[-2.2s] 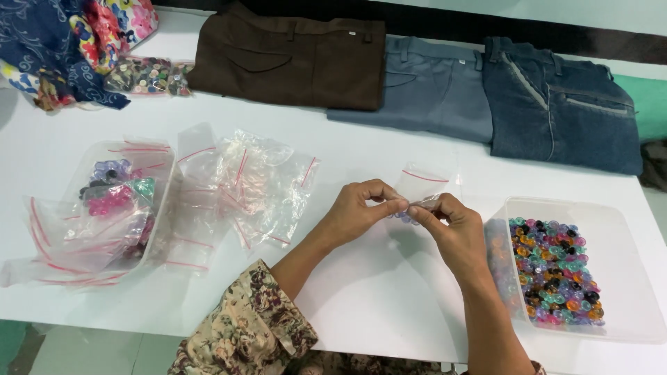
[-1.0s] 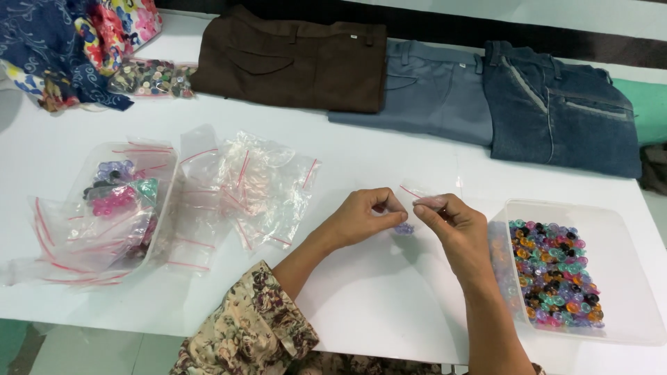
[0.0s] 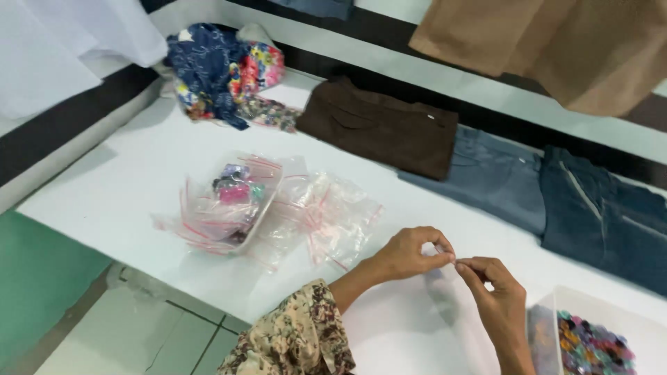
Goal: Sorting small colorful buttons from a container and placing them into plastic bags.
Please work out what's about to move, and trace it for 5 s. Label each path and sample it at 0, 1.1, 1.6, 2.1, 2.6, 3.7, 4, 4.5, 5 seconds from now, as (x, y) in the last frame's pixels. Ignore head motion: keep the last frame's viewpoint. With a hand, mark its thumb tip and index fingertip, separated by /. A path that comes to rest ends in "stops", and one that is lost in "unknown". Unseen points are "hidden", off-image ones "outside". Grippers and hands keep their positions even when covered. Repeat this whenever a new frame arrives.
zip bag of purple buttons: (439, 273) (249, 189) stops
left hand: (451, 259)/(451, 258) (226, 229)/(220, 209) (260, 237)/(241, 212) (528, 324)/(536, 330) (555, 336)/(558, 341) (423, 298)/(415, 296) (529, 323)/(532, 323) (541, 337)/(547, 345) (509, 303)/(510, 326)
right hand: (459, 269)/(458, 265) (225, 246)/(224, 227) (287, 275)/(280, 245) (617, 374)/(601, 347) (592, 372)/(588, 362) (455, 319)/(454, 311) (570, 352)/(568, 348) outside (579, 359)/(578, 354)

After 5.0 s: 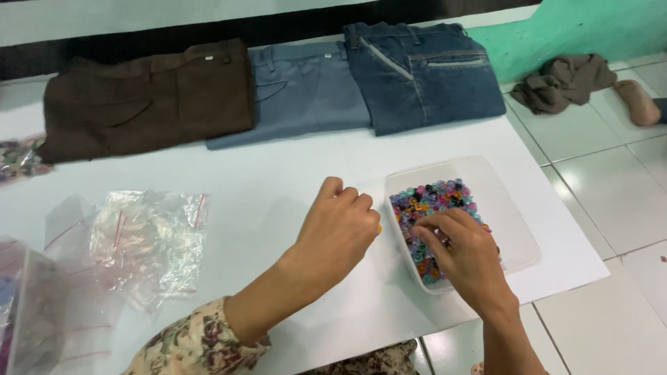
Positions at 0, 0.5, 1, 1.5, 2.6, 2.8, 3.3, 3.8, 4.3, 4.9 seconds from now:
orange button: (379, 228) (347, 247) (319, 263) (294, 277) stops
orange button: hidden hidden hidden hidden (333, 302) hidden hidden hidden hidden (315, 293)
left hand: (347, 220)/(356, 240) (275, 272)/(277, 284) (320, 257)/(301, 265) (421, 256)/(420, 266) (307, 297)/(288, 307) (302, 301)/(283, 303) (321, 287)/(297, 288) (413, 223)/(413, 231) (412, 219)/(413, 224) (388, 221)/(386, 214)
right hand: (419, 231)/(418, 226) (316, 268)/(316, 262) (334, 286)/(332, 269) (434, 271)/(438, 276) (330, 307)/(327, 296) (318, 294)/(315, 287) (335, 312)/(332, 302) (443, 247)/(444, 243) (432, 244)/(436, 243) (434, 223)/(435, 221)

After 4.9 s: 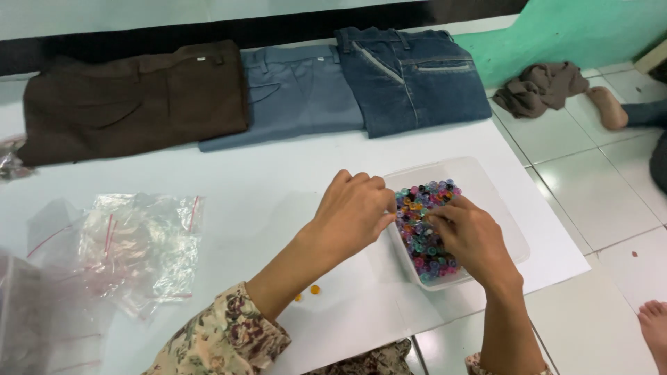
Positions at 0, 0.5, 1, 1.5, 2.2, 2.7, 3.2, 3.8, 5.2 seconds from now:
left hand: (389, 219)/(387, 213) (291, 239)/(289, 233) (285, 240)/(285, 233) (406, 206)/(408, 203) (411, 196)/(414, 200) (390, 194)/(390, 189) (307, 309)/(296, 316) (270, 320)/(264, 312) (209, 318)/(195, 282)
right hand: (431, 221)/(432, 219) (311, 236)/(311, 233) (315, 241)/(313, 235) (430, 207)/(427, 202) (431, 216)/(431, 214) (421, 205)/(422, 199) (323, 315)/(321, 305) (309, 308)/(302, 294) (252, 285)/(255, 291)

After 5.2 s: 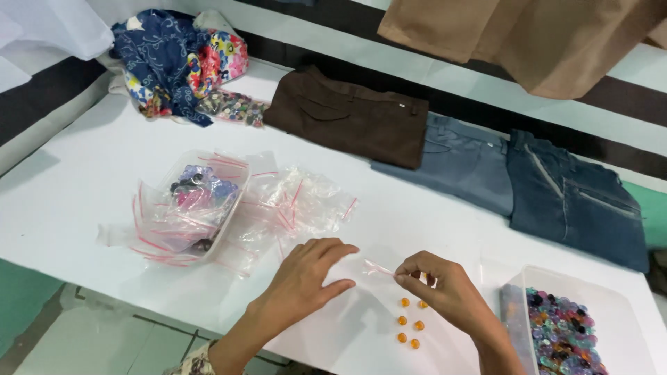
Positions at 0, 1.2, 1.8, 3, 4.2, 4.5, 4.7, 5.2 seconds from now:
clear zip bag with red seal: (381, 267) (423, 258) (422, 262) (411, 255) (408, 253) (408, 256) (409, 258) (406, 240)
orange button: (428, 272) (428, 272) (428, 272) (428, 272) (427, 258) hidden hidden hidden
left hand: (351, 283)/(354, 251) (423, 261)/(417, 257) (419, 258)/(411, 257) (424, 271)/(433, 247) (422, 269)/(431, 248) (422, 272)/(431, 250) (422, 274)/(432, 253) (418, 254)/(425, 233)
right hand: (400, 277)/(397, 284) (433, 260)/(435, 251) (431, 266)/(433, 262) (441, 266)/(433, 257) (437, 264)/(438, 252) (439, 263)/(441, 252) (435, 266)/(437, 255) (428, 286)/(422, 276)

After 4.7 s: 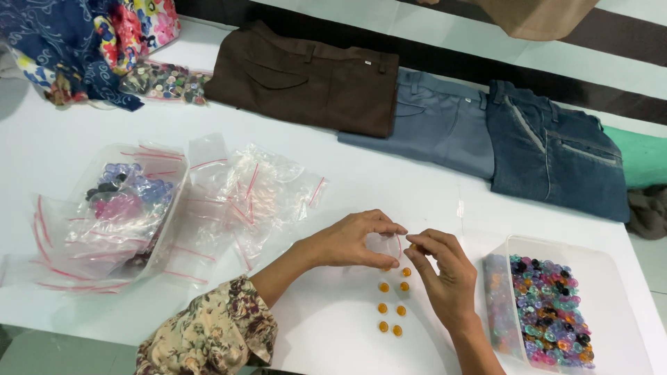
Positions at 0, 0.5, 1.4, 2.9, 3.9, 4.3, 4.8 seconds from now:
clear zip bag with red seal: (381, 246) (376, 227) (383, 245) (377, 232) (384, 250) (379, 237) (380, 238)
orange button: (386, 269) (386, 269) (411, 245) hidden hidden hidden hidden
orange button: (384, 286) (384, 286) (384, 286) (384, 281) (409, 252) hidden hidden
orange button: (401, 310) (401, 310) (401, 310) (401, 310) (401, 310) (401, 310) (412, 284)
left hand: (396, 265)/(407, 236) (390, 243)/(397, 215) (397, 263)/(408, 233) (393, 248)/(401, 221) (399, 267)/(409, 239) (395, 254)/(403, 227) (396, 254)/(403, 230)
right hand: (410, 252)/(412, 239) (405, 271)/(398, 259) (413, 254)/(413, 239) (390, 284)/(382, 281) (410, 260)/(407, 245) (410, 306)/(404, 291) (391, 299)/(381, 298)

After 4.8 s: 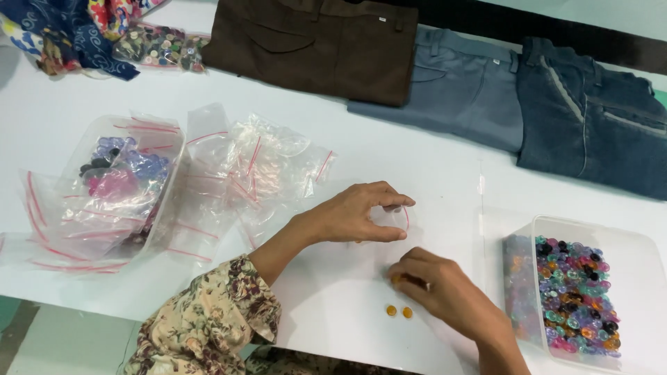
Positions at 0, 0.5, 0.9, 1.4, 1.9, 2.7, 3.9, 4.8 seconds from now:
clear zip bag with red seal: (388, 218) (400, 231) (400, 230) (386, 205) (397, 220) (400, 226) (413, 171) (418, 188)
orange button: (396, 279) (420, 233) hidden hidden hidden hidden hidden hidden
orange button: (422, 265) (435, 237) hidden hidden hidden hidden hidden hidden
left hand: (404, 235)/(413, 209) (412, 251)/(429, 221) (411, 252)/(429, 221) (400, 220)/(413, 188) (409, 241)/(425, 210) (411, 247)/(428, 217) (418, 158)/(410, 133) (413, 184)/(404, 191)
right hand: (398, 282)/(387, 279) (430, 244)/(430, 225) (431, 244)/(431, 226) (393, 326)/(375, 308) (430, 257)/(428, 247) (435, 234)/(436, 219) (416, 180)/(425, 153) (427, 181)/(422, 179)

